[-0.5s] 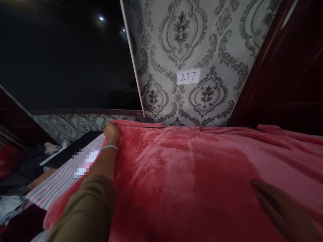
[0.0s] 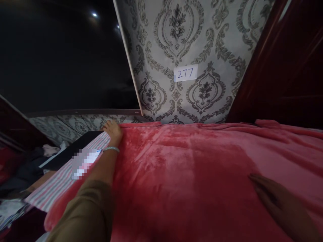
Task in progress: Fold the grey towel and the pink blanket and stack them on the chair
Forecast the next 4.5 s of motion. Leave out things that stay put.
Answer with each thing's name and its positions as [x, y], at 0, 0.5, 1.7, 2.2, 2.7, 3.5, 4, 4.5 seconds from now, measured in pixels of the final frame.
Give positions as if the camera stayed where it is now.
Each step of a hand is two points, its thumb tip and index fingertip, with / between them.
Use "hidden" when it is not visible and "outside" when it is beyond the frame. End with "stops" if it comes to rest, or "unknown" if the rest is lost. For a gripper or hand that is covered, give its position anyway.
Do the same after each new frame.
pink fleece blanket: [204, 173] [209, 190] [209, 170] [199, 158] [201, 159] [216, 153] [218, 152] [205, 158]
left hand: [132, 128]/[129, 123] [146, 145]/[145, 137] [172, 155]/[172, 145] [166, 158]/[169, 148] [170, 146]/[172, 143] [174, 114]/[171, 114] [202, 124]/[201, 120] [213, 137]/[214, 126]
right hand: [255, 186]/[247, 177] [254, 184]/[244, 174] outside/[317, 139] [301, 124]/[308, 112] outside [290, 113]/[286, 110] unknown

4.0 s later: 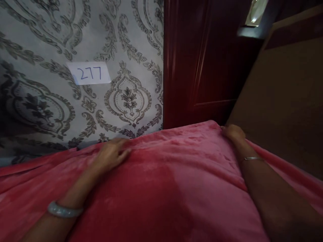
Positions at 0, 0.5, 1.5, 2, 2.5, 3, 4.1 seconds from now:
pink fleece blanket: [151, 188] [152, 187] [153, 189] [154, 190] [153, 190] [157, 190] [157, 198]
left hand: [129, 150]/[131, 143] [145, 165]/[147, 148] [145, 162]/[150, 156] [147, 162]/[148, 150] [148, 162]/[148, 150] [147, 161]/[145, 149] [145, 157]/[145, 146]

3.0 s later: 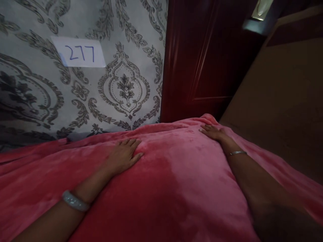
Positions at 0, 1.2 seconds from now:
pink fleece blanket: [151, 182] [151, 189]
right hand: [202, 129]/[203, 126] [301, 169]/[301, 179]

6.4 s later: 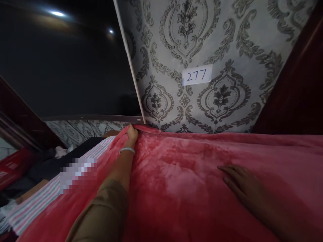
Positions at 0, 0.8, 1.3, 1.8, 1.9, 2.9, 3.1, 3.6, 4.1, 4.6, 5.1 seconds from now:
pink fleece blanket: [204, 185] [214, 195] [220, 211] [236, 231] [230, 232] [229, 233] [231, 236] outside [236, 236] stops
left hand: [134, 130]/[134, 125] [160, 143]/[159, 137] [170, 157]/[168, 146] [185, 177]/[184, 162] [185, 176]/[184, 162] [189, 164]/[192, 166] [189, 160]/[193, 163] [193, 161]/[197, 164] [199, 167]/[198, 167] [160, 157]/[163, 157] [165, 170]/[166, 159]
right hand: [225, 176]/[218, 169] [224, 175]/[217, 168] [223, 175]/[216, 167] [245, 174]/[237, 167] [253, 177]/[242, 168] [247, 182]/[240, 175] [240, 185]/[232, 171] [257, 181]/[247, 180] [253, 192]/[246, 189] [254, 193]/[251, 193] [254, 192]/[252, 195]

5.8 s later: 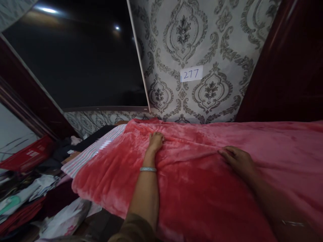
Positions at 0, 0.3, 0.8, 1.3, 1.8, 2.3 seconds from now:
pink fleece blanket: [206, 175] [206, 175] [204, 175] [201, 176] [200, 175] [197, 175]
left hand: [162, 139]/[165, 141] [166, 144]/[167, 140] [159, 132]/[162, 133] [162, 126]/[162, 129] [169, 136]/[166, 138] [164, 128]/[162, 134]
right hand: [219, 150]/[220, 155] [219, 150]/[221, 156] [218, 150]/[219, 155] [226, 144]/[225, 149] [224, 146]/[223, 149] [240, 154]/[235, 148]

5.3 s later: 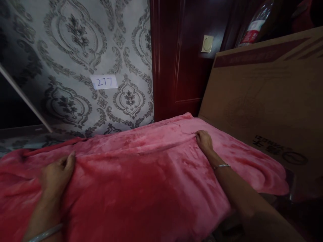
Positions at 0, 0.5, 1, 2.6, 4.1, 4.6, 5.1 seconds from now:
pink fleece blanket: [141, 176] [141, 175] [140, 178] [141, 186] [129, 220] [133, 222] [137, 225]
left hand: [73, 156]/[73, 160] [71, 157]/[69, 160] [75, 156]/[75, 160] [86, 175]/[87, 172] unknown

